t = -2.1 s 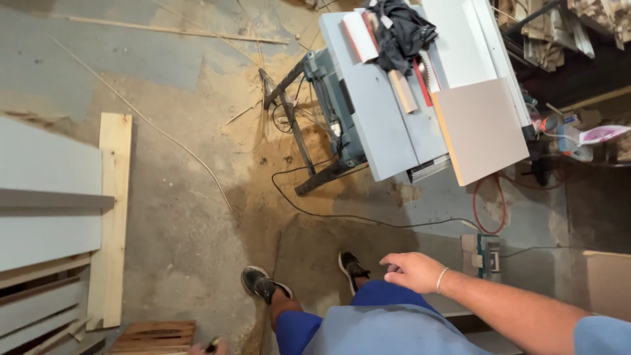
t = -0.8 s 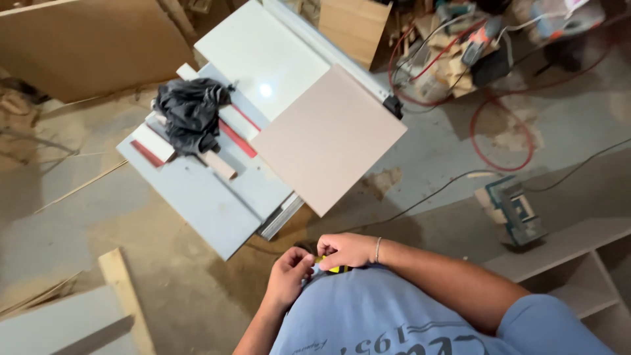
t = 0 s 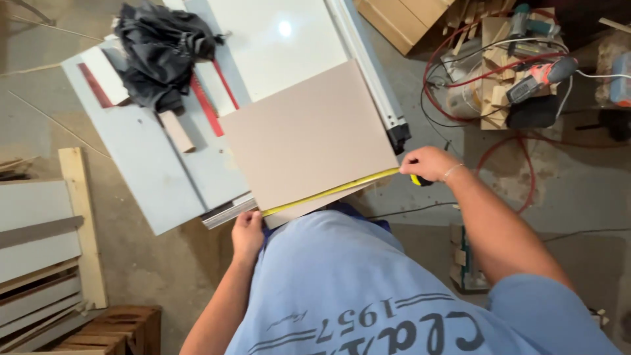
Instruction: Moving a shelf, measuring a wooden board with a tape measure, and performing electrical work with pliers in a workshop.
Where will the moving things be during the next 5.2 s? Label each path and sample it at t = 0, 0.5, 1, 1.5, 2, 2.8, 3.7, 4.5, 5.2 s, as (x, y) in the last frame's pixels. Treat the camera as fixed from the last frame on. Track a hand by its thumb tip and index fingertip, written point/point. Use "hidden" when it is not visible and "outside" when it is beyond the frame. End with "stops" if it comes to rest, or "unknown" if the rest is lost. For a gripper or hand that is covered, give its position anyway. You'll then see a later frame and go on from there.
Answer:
yellow and black tape measure: (421, 178) (422, 167) (419, 171) (414, 171) (417, 170) (419, 169) (414, 169) (414, 166) (411, 160)
left hand: (258, 212)/(259, 213) (264, 217)/(264, 220) (264, 219)/(264, 222) (259, 223)/(262, 224) (265, 222)/(266, 223) stops
right hand: (399, 172)/(404, 171) (407, 160)/(408, 160) (407, 159)/(406, 162) (404, 157)/(404, 158) (410, 158)/(406, 161) (410, 157)/(406, 158) (403, 155)/(403, 155) (407, 154)/(410, 157) (406, 154)/(411, 157)

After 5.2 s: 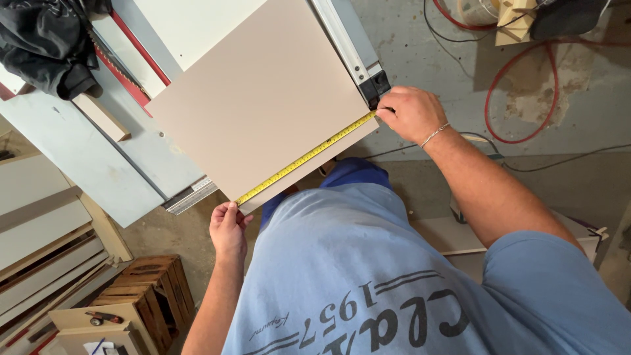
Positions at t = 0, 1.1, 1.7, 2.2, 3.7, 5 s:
yellow and black tape measure: (388, 116) (393, 126) (389, 116) (390, 116) (393, 124) (409, 146)
left hand: (232, 204)/(233, 205) (229, 197)/(229, 198) (228, 200)/(228, 200) (228, 201)/(228, 202) (228, 201)/(228, 202) (220, 209)/(223, 209)
right hand: (381, 110)/(388, 113) (378, 113)/(380, 111) (379, 111)/(387, 113) (380, 111)/(388, 113) (381, 113)/(387, 116) (380, 135)/(389, 146)

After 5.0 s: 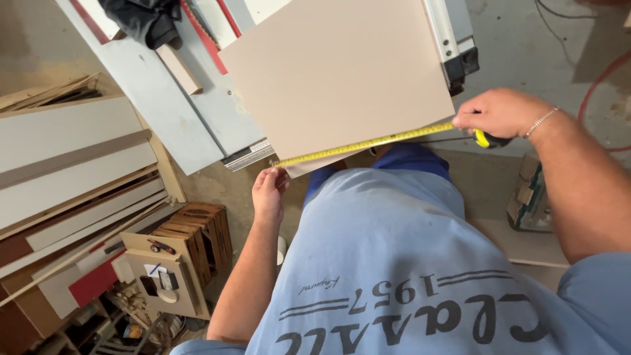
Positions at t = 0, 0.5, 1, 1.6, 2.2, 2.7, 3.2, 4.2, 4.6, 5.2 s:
yellow and black tape measure: (490, 138) (482, 155) (459, 185) (379, 169) (392, 182) (343, 228) (297, 235) (221, 262) stops
left hand: (275, 172)/(278, 172) (254, 151)/(258, 135) (262, 125)/(267, 127) (272, 106)/(279, 113) (135, 36)/(149, 32) (152, 148)/(162, 145) (123, 141)/(136, 145) (184, 249)/(193, 249) (183, 247)/(193, 253) (180, 247)/(179, 243)
right hand: (458, 121)/(465, 135) (453, 134)/(460, 149) (437, 162)/(445, 172) (419, 183)/(420, 189) (398, 130)/(387, 146) (350, 175)/(345, 189) (304, 205)/(309, 195) (217, 231)/(215, 232) (218, 235)/(215, 235) (217, 227)/(213, 225)

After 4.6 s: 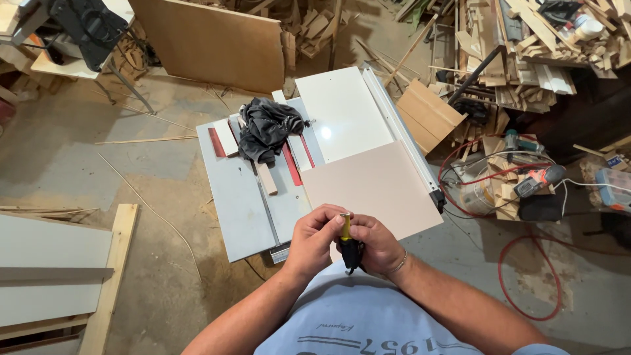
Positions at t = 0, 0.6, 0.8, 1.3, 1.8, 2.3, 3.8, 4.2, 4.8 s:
yellow and black tape measure: (350, 248) (345, 254) (348, 261) (356, 269) (343, 274) (310, 267) (306, 251) (330, 259) (360, 257)
left hand: (343, 217)/(343, 227) (334, 223)/(338, 217) (341, 224)/(344, 223) (345, 234)/(351, 233) (321, 230)/(327, 230) (301, 247)/(303, 243) (307, 238)/(316, 242) (333, 256)/(335, 270) (359, 263)/(344, 276)
right hand: (347, 231)/(343, 232) (337, 235)/(331, 236) (336, 243)/(339, 250) (343, 247)/(337, 257) (330, 257)/(324, 261) (312, 255)/(290, 246) (315, 247)/(319, 229) (343, 233)/(343, 237) (367, 248)/(369, 256)

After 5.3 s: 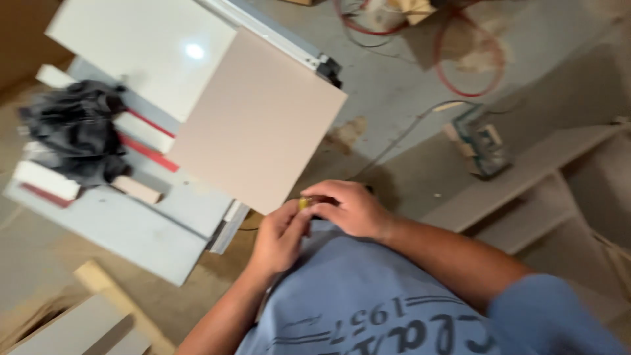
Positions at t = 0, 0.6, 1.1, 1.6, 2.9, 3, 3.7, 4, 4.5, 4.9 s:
yellow and black tape measure: (309, 207) (432, 181) (532, 114) (503, 89) (482, 104) (481, 106) hidden hidden hidden hidden
teal toolbox with clear lid: (477, 143) (477, 143) (477, 143) (477, 143) (477, 143) (477, 143) (489, 139) (494, 139) stops
left hand: (306, 209)/(312, 222) (428, 149)/(435, 153) (540, 97)/(538, 110) (510, 84)/(510, 90) (487, 104)/(485, 108) (485, 106)/(483, 110) (480, 117)/(485, 106) (478, 116)/(487, 108) stops
right hand: (310, 206)/(303, 193) (429, 210)/(414, 197) (509, 141)/(502, 149) (469, 155)/(470, 158) (455, 143)/(451, 148) (454, 150)/(449, 154) (479, 152)/(473, 155) (502, 144)/(496, 145) (475, 147)/(475, 144) (470, 148)/(471, 147)

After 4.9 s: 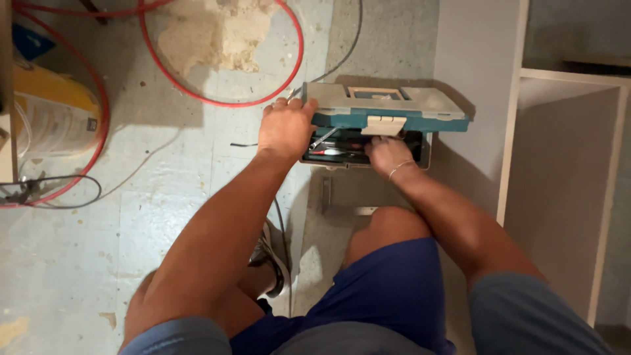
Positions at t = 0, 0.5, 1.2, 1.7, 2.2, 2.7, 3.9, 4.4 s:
yellow and black tape measure: hidden hidden (305, 177) (285, 181) (294, 195) (290, 192) (273, 197) (293, 195)
teal toolbox with clear lid: (380, 123) (375, 129) (372, 134) stops
pliers with black and orange handles: (388, 161) (407, 179) (376, 164) (321, 177) (338, 178) (324, 191) (337, 271) (363, 148)
left hand: (312, 130)/(312, 106) (306, 148)/(311, 137) (316, 188)/(316, 143) (294, 207)/(305, 139) (299, 221)/(317, 150) (301, 213)/(317, 149) (277, 162)/(296, 176) (298, 157)/(316, 170)
right hand: (372, 149)/(371, 142) (391, 188)/(396, 173) (354, 174)/(348, 159) (294, 173)/(292, 170) (311, 188)/(306, 182) (294, 189)/(294, 182) (329, 286)/(315, 275) (362, 158)/(359, 117)

